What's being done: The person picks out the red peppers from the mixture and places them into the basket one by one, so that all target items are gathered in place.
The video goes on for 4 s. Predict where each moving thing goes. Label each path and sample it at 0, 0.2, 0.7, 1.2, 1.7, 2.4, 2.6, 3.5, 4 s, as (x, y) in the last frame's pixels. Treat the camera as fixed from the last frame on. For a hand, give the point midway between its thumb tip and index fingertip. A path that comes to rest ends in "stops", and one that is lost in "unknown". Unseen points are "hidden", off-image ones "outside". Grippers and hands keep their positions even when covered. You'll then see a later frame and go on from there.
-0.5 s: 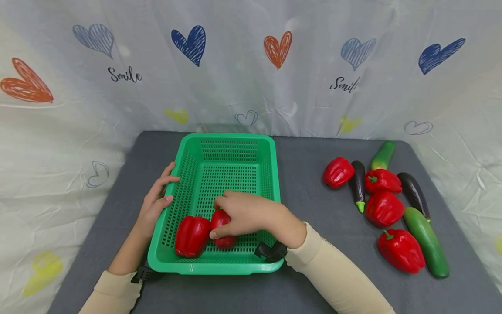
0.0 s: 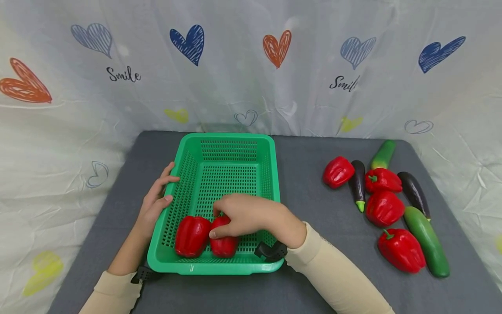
right hand: (214, 231) (214, 232) (212, 229) (211, 219) (213, 213) (234, 200) (239, 197) (260, 197) (274, 198)

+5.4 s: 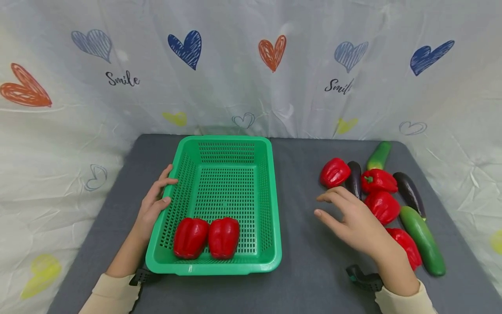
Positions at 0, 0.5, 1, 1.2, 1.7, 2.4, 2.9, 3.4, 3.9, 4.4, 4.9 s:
red bell pepper: (398, 249) (398, 249) (398, 249) (398, 249) (398, 249) (396, 246) (394, 245) (395, 248) (394, 246) (384, 234) (352, 214)
right hand: (316, 211) (338, 217) (363, 224) (374, 227) (384, 234) (387, 243) (393, 243) (398, 250) (395, 249) (383, 240) (351, 221)

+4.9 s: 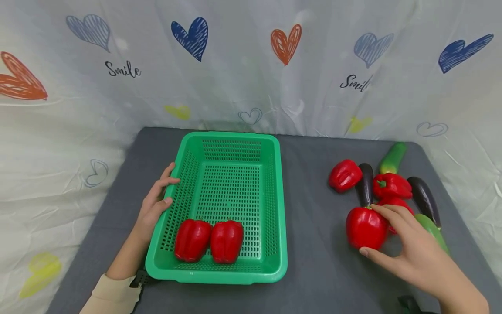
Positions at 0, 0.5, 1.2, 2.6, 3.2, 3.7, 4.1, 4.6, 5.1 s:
red bell pepper: (367, 229) (337, 210) (310, 198) (274, 181) (258, 172) (243, 169) (236, 170) (223, 174) (212, 179)
right hand: (363, 231) (335, 215) (310, 201) (271, 184) (254, 173) (239, 170) (230, 170) (219, 173) (208, 178)

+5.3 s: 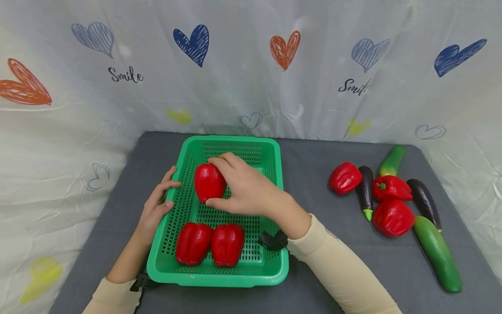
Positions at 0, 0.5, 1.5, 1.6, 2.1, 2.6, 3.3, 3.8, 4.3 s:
red bell pepper: (210, 183) (206, 186) (198, 190) (198, 192) (198, 199) (201, 203) stops
right hand: (206, 182) (201, 185) (193, 189) (193, 191) (194, 197) (196, 200) (196, 200) (196, 197) (197, 193)

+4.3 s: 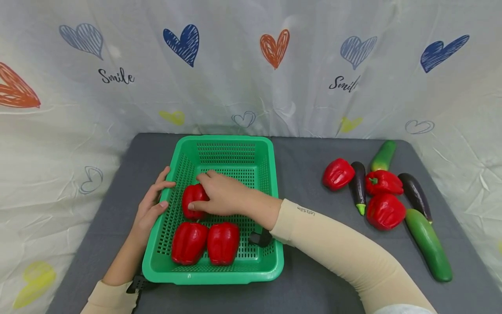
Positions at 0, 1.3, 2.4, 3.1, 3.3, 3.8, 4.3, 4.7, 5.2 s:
right hand: (191, 193) (203, 170) (213, 169) (225, 172) (229, 173) (255, 175) (275, 176) (297, 174) (318, 171)

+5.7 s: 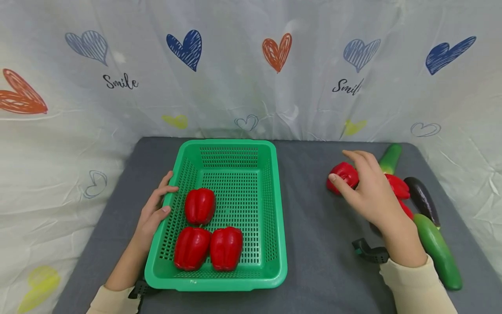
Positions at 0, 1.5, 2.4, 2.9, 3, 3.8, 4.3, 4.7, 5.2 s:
red bell pepper: (343, 178) (343, 177) (342, 177) (342, 177) (342, 177) (342, 176) (340, 176) (338, 174) (334, 172)
right hand: (335, 167) (338, 175) (337, 178) (337, 178) (337, 178) (336, 177) (335, 175) (334, 174) (329, 172)

